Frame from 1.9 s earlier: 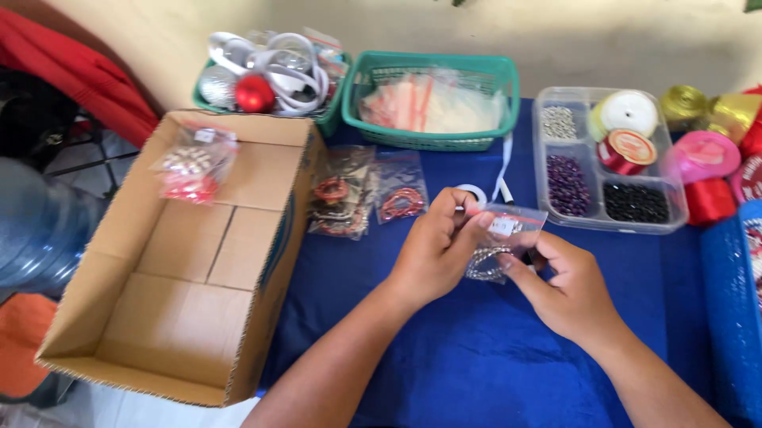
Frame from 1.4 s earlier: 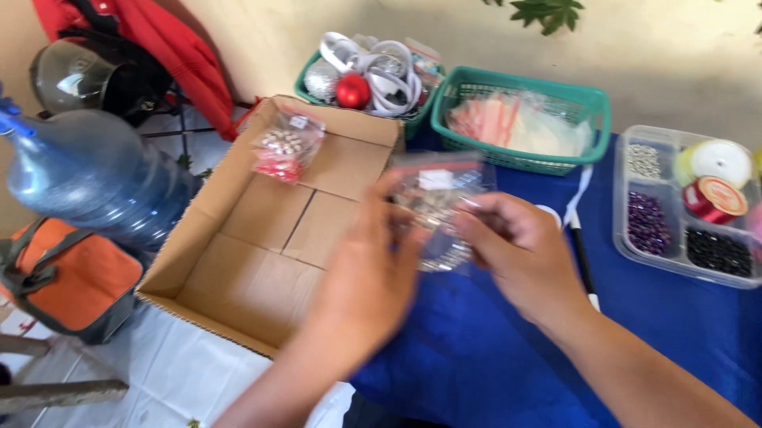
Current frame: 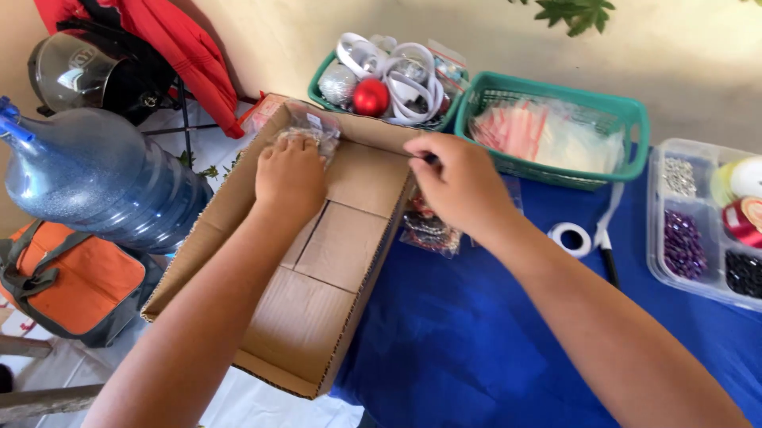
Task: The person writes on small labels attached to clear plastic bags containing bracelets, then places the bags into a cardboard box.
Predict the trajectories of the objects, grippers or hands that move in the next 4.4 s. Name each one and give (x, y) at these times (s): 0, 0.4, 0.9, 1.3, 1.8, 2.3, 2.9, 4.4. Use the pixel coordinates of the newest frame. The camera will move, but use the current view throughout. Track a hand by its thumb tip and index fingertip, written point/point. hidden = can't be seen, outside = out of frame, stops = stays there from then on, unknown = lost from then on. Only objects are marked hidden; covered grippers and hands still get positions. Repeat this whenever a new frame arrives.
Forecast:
clear bag with silver bead bracelet: (307, 137) (303, 158) stops
clear bag with red and pink bead bracelets: (500, 223) (500, 223) (500, 213) (547, 250) (601, 280) (659, 311) stops
roll of white labels: (570, 240) (570, 240) (570, 240) (570, 240) (570, 240) (587, 267) (595, 270) (612, 268)
left hand: (322, 162)/(305, 140) (470, 181)/(465, 173) (528, 252)/(506, 209) (577, 307)/(542, 247) (612, 314)/(580, 251) (585, 286)/(598, 273) (589, 286)/(601, 279) (603, 309)/(602, 290)
right hand: (414, 162)/(411, 146) (544, 234)/(545, 217) (615, 312)/(637, 278) (627, 313)/(635, 277) (630, 307)/(650, 266) (637, 311)/(631, 272) (640, 309)/(643, 290) (629, 316)/(627, 303)

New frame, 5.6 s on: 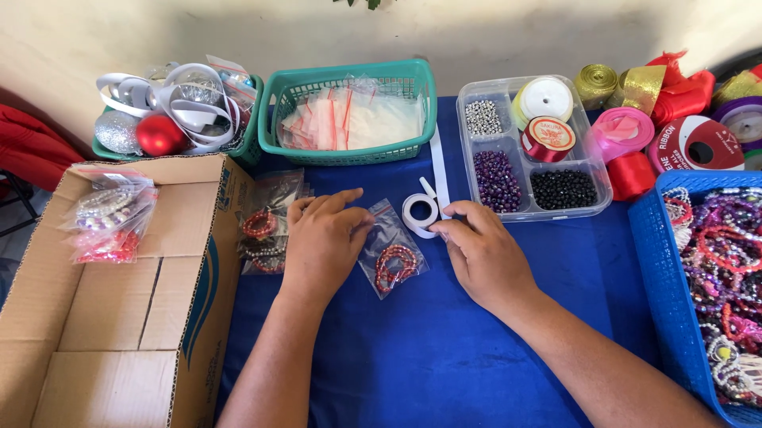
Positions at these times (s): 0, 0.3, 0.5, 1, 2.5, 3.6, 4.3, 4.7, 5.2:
clear bag with red and pink bead bracelets: (389, 250) (389, 250) (389, 250) (389, 250) (418, 282) (438, 274) stops
roll of white labels: (419, 212) (419, 212) (419, 209) (415, 195) stops
black marker pen with white ends: (447, 210) (447, 210) (447, 210) (447, 210) (447, 210) (477, 221) (491, 223) (491, 229) (467, 248)
white pen cap: (426, 187) (426, 187) (426, 187) (426, 187) (426, 187) (445, 207) (431, 238) (390, 220) (393, 224)
left hand: (367, 227)/(366, 221) (368, 235)/(369, 231) (370, 238)/(371, 232) (372, 245)/(362, 213) (405, 272)/(406, 238) (429, 269)/(429, 246) (433, 248)/(426, 238) (414, 246)/(384, 229) (411, 255)/(387, 233)
right hand: (447, 242)/(436, 231) (445, 242)/(436, 231) (439, 242)/(436, 228) (424, 249)/(423, 218) (421, 263)/(418, 255) (478, 227)/(487, 213) (472, 227)/(462, 225) (452, 237)/(451, 235) (433, 257)/(430, 254)

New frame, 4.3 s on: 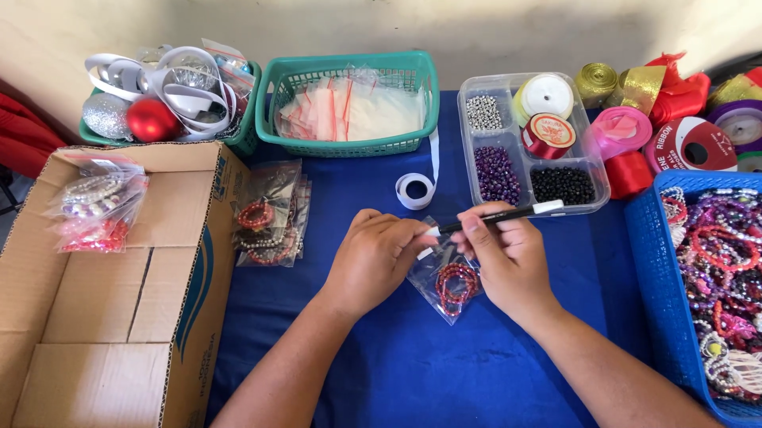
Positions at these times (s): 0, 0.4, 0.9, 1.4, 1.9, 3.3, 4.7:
black marker pen with white ends: (492, 219) (491, 226) (467, 244) (468, 243) (473, 240) (487, 233) (487, 223)
white pen cap: (431, 233) (389, 214) (391, 219) (391, 218) (391, 217) (393, 212) (428, 233)
left hand: (433, 243)/(425, 233) (412, 242)/(383, 223) (409, 250)/(386, 227) (411, 251)/(386, 228) (411, 245)/(386, 227) (396, 217)/(386, 223) (423, 240)/(423, 234)
right hand: (472, 223)/(462, 220) (451, 233)/(450, 230) (432, 252)/(428, 250) (435, 250)/(432, 251) (440, 247)/(437, 245) (448, 237)/(448, 234) (455, 223)/(450, 225)

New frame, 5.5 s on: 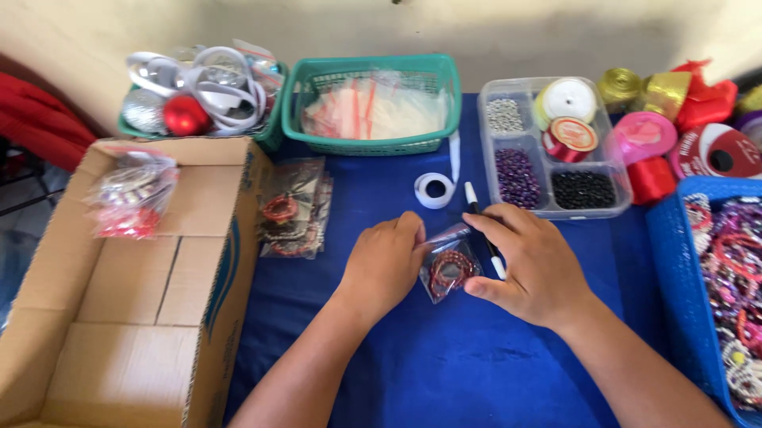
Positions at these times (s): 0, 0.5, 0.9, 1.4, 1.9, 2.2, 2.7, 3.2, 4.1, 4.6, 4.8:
clear bag with red and pink bead bracelets: (449, 262) (444, 214) (310, 215) (92, 162) (135, 171) (135, 166) (119, 192) stops
clear bag with red bead bracelet: (286, 199) (286, 199) (286, 199) (286, 199) (286, 199) (286, 199) (286, 199) (293, 190) (307, 173) (377, 189) (386, 207)
black marker pen with white ends: (485, 231) (479, 221) (475, 214) stops
left hand: (427, 247)/(416, 238) (429, 217)/(406, 174) (288, 227)/(252, 186) (76, 177)/(26, 128) (113, 177)/(125, 151) (136, 170)/(126, 159) (175, 149)/(143, 117) (321, 168)/(305, 162) (323, 186)/(294, 164) (396, 205)/(368, 181) (401, 205)/(390, 176)
right hand: (460, 290)/(473, 219) (461, 234)/(457, 233) (321, 209)/(319, 202) (125, 168)/(127, 107) (160, 179)/(163, 115) (173, 192)/(153, 128) (284, 184)/(279, 143) (424, 277)/(422, 248) (445, 264)/(447, 238) stops

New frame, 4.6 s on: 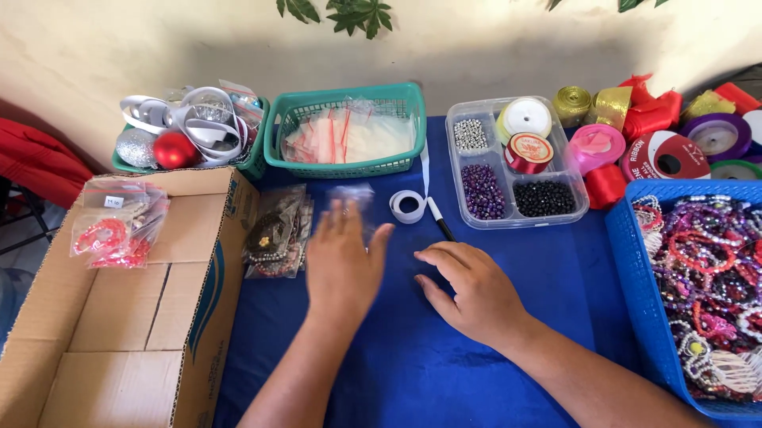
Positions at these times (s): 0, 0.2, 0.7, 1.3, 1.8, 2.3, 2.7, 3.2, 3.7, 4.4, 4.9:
clear bag with red bead bracelet: (351, 212) (361, 228) (368, 245) (406, 283) (431, 267) (432, 278) stops
left hand: (370, 225)/(343, 204) (375, 225)/(363, 198) (412, 268)/(365, 221) (391, 230)/(364, 191) (392, 225)/(398, 189) (394, 228)/(404, 201) (392, 229)/(399, 209) stops
right hand: (420, 283)/(421, 256) (422, 281)/(422, 255) (431, 270)/(433, 244) (429, 281)/(416, 258) (399, 320)/(413, 277) (415, 230)/(408, 201) (410, 233)/(410, 224) (412, 231)/(413, 225) (417, 231)/(414, 226) (414, 229)/(410, 225) (413, 225)/(414, 226)

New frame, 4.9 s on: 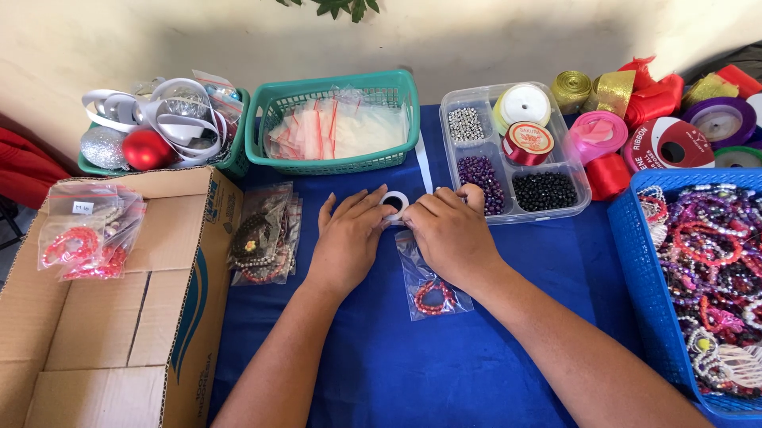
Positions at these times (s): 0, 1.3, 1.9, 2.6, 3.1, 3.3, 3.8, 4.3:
clear bag with red bead bracelet: (431, 277) (431, 277) (431, 277) (431, 277) (429, 274) (432, 272) (444, 273) (454, 281)
black marker pen with white ends: (443, 230) (443, 230) (443, 230) (443, 230) (455, 229) (458, 228) (466, 228) (506, 234)
white pen cap: hidden hidden hidden hidden hidden hidden (448, 198) (458, 229)
left hand: (383, 223)/(391, 210) (382, 226)/(391, 209) (387, 225)/(390, 212) (392, 229)/(373, 192) (399, 248)/(387, 207) (407, 257)/(407, 230) (452, 335)/(436, 243) (455, 342)/(439, 248)
right hand: (408, 221)/(410, 222) (409, 217)/(412, 208) (403, 223)/(411, 224) (421, 244)/(428, 243) (424, 249)/(429, 242) (422, 240)/(427, 202) (476, 272)/(495, 261) (505, 243)/(511, 231)

